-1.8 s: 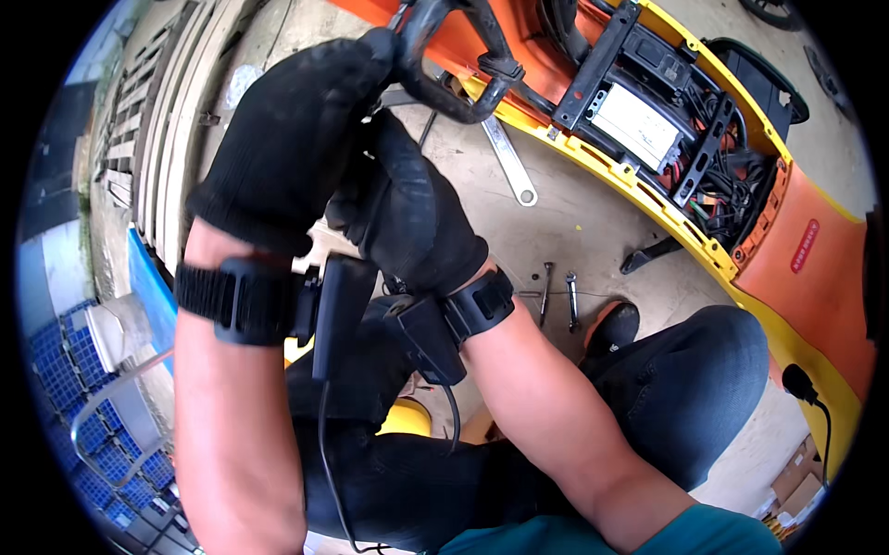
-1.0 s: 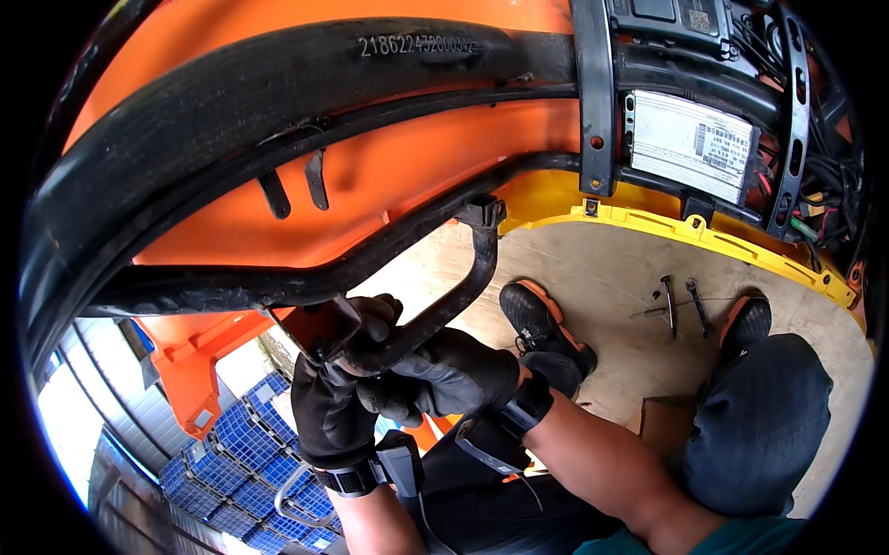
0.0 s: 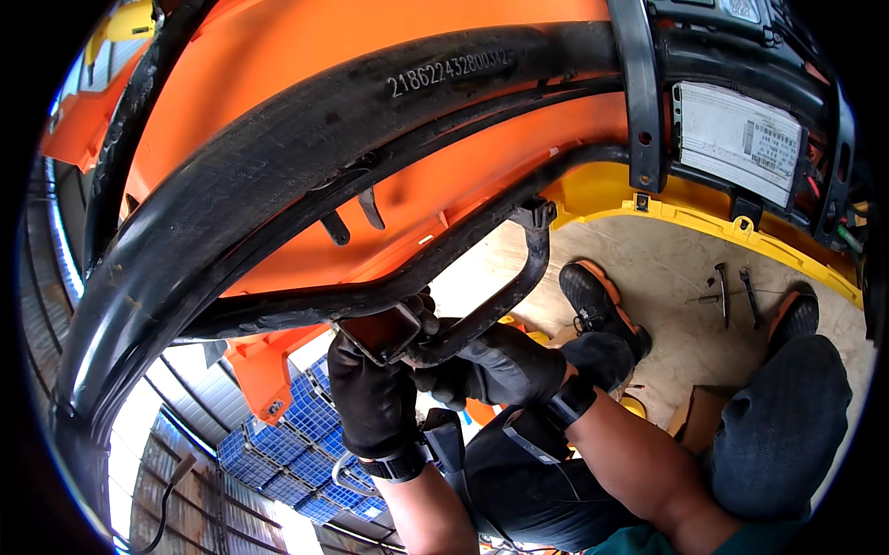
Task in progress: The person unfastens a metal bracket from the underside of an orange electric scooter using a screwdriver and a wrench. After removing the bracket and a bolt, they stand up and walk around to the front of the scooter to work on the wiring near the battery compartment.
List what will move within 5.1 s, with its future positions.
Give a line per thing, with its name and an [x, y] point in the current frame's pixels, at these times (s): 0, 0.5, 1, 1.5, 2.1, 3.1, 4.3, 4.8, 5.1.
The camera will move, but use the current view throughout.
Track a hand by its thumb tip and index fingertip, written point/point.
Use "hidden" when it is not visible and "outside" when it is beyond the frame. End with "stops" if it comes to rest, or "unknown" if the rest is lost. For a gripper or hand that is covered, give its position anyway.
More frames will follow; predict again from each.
left hand: [402, 337]/[392, 301] [389, 345]/[393, 312] [387, 335]/[399, 297] [398, 332]/[396, 303] [389, 335]/[397, 300] [382, 346]/[397, 303] [394, 343]/[398, 308] [384, 342]/[399, 307] [386, 342]/[398, 306]
right hand: [443, 334]/[419, 349] [426, 348]/[410, 358] [428, 349]/[409, 346] [426, 348]/[406, 345] [426, 346]/[408, 353] [438, 344]/[404, 347] [431, 352]/[404, 351] stops

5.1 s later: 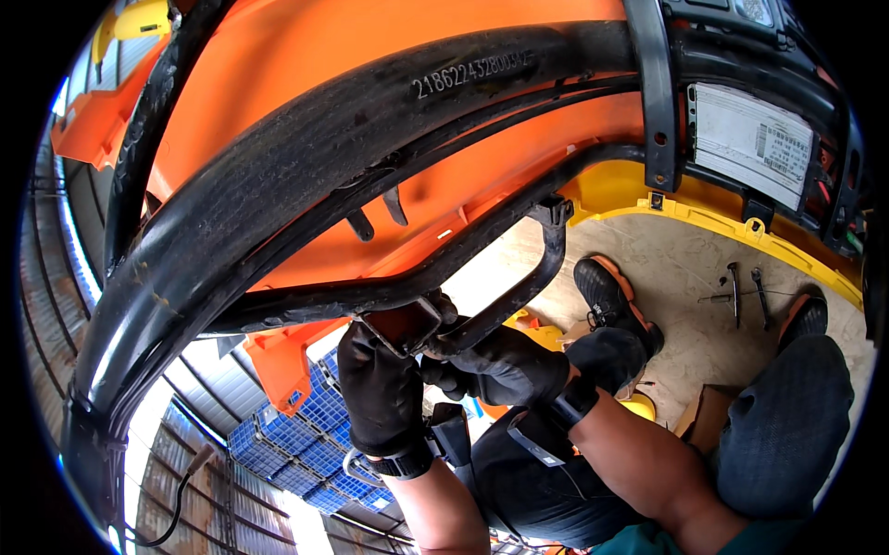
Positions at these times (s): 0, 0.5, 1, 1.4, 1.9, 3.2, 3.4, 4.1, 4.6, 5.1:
stubby black-handled screwdriver: hidden hidden hidden [434, 329] [465, 311] [683, 316] [685, 320] [663, 343] stops
small silver combination wrench: [763, 298] [763, 298] [763, 298] [763, 298] [763, 298] [763, 298] [763, 298] [763, 275] [733, 321] [671, 392]
left hand: [401, 335]/[413, 300] [391, 334]/[387, 286] [386, 335]/[374, 290] [388, 334]/[373, 291] [388, 331]/[368, 278] [385, 358]/[416, 323] [401, 378]/[422, 342] [398, 319]/[395, 267] [406, 274]/[412, 235] [430, 216]/[434, 191]
right hand: [444, 347]/[413, 339] [448, 343]/[421, 345] [452, 343]/[422, 341] [470, 339]/[445, 339] [491, 326]/[476, 327] [691, 313]/[700, 301] [694, 314]/[702, 302] [768, 278]/[775, 272] [762, 318]/[763, 312] [716, 376]/[730, 358]

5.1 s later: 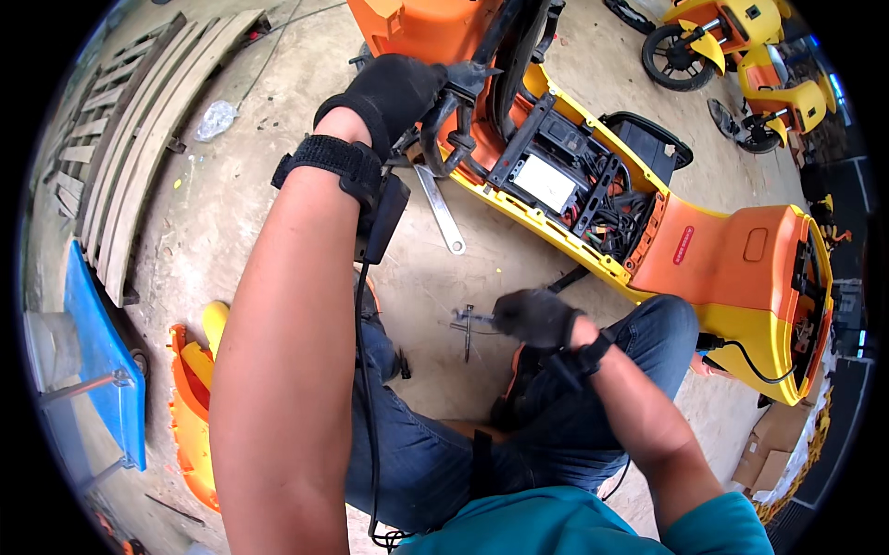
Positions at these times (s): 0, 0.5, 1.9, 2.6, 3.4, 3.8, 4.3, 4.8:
small silver combination wrench: [481, 318] [530, 115] [592, 102] [599, 95] hidden hidden hidden [605, 81]
left hand: [458, 93]/[445, 93] [411, 80]/[416, 73] [387, 84]/[384, 79] [418, 73]/[408, 89] [398, 81]/[392, 92] [390, 84]/[385, 93] [405, 79]/[399, 91] [421, 71]/[416, 82]
right hand: [505, 322]/[508, 320] [564, 129]/[555, 112] [521, 127]/[515, 131] [525, 127]/[517, 120] [535, 124]/[526, 128] [494, 120]/[495, 110] [503, 124]/[501, 124] [517, 128]/[510, 129]

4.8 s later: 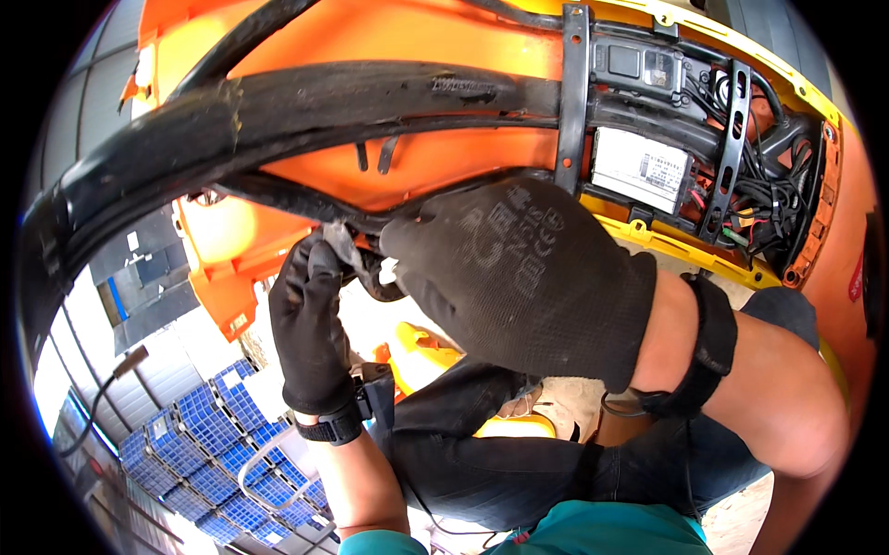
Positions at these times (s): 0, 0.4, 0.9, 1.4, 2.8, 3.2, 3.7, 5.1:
stubby black-handled screwdriver: hidden [528, 407] [560, 360] [569, 347] [348, 306] [354, 297] stops
small silver combination wrench: [388, 269] hidden hidden hidden [431, 225] [435, 226] [433, 228] [443, 249]
left hand: [320, 255]/[343, 233] [344, 280]/[354, 246] [576, 332]/[574, 323] [587, 354]/[551, 337] [380, 283]/[383, 276] [388, 281]/[393, 275] [387, 273]/[397, 271] [376, 262]/[400, 265]
right hand: [436, 287]/[442, 269] [444, 286]/[448, 266] [430, 214]/[412, 212] [435, 263]/[426, 234] [443, 239]/[428, 206] [443, 244]/[437, 207] [442, 245]/[431, 209] [430, 255]/[431, 223]

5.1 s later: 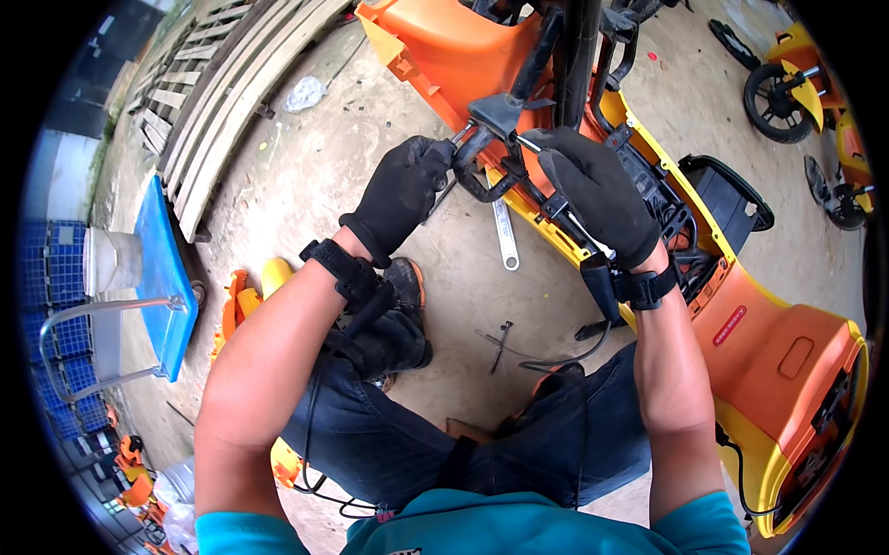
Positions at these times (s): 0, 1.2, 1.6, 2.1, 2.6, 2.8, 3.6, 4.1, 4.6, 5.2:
stubby black-handled screwdriver: [453, 140] [443, 144] [446, 139] [441, 147] [443, 137] [433, 139] [438, 135] [445, 134] stops
small silver combination wrench: [547, 164] [537, 156] [536, 154] [536, 153] [532, 151] [522, 147] [524, 148] [534, 151] stops
left hand: [449, 146]/[449, 166] [428, 130]/[438, 158] [445, 145]/[434, 152] [432, 131]/[446, 162] [441, 144]/[436, 158] [433, 152]/[424, 164] [430, 149]/[420, 165] [443, 143]/[433, 152] [426, 131]/[434, 155] [431, 134]/[443, 154]
right hand: [554, 158]/[540, 149] [552, 155]/[536, 159] [552, 156]/[535, 152] [552, 155]/[535, 149] [549, 159]/[536, 152] [534, 159]/[529, 157] [542, 151]/[537, 160] [552, 155]/[545, 162] stops

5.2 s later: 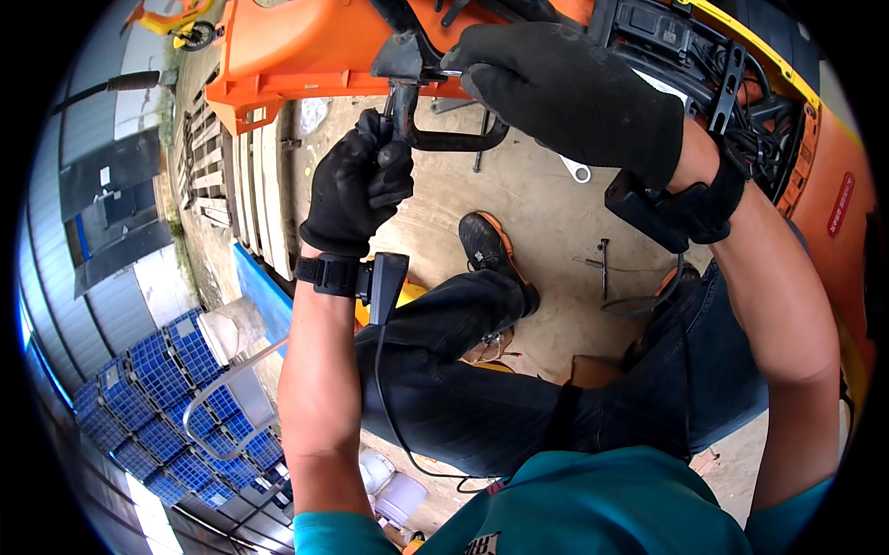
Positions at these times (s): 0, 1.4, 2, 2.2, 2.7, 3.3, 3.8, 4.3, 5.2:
stubby black-handled screwdriver: [386, 114] [387, 109] [397, 106] [401, 102] [401, 103] [402, 102] [402, 98] stops
small silver combination wrench: [461, 74] [468, 71] [493, 68] [493, 66] [495, 66] [490, 67] [494, 67] [477, 69] [482, 63]
left hand: [366, 123]/[393, 131] [379, 125]/[387, 138] [400, 120]/[402, 124] [401, 115]/[408, 124] [399, 119]/[397, 123] [396, 112]/[408, 125] [396, 109]/[410, 119] [407, 118]/[405, 109] [403, 116]/[410, 120]
right hand: [486, 66]/[491, 77] [489, 78]/[487, 73] [504, 76]/[489, 61] [515, 82]/[489, 60] [509, 75]/[492, 60] [499, 70]/[484, 60] [506, 69]/[491, 56] [485, 73]/[469, 58] [490, 65]/[475, 53]

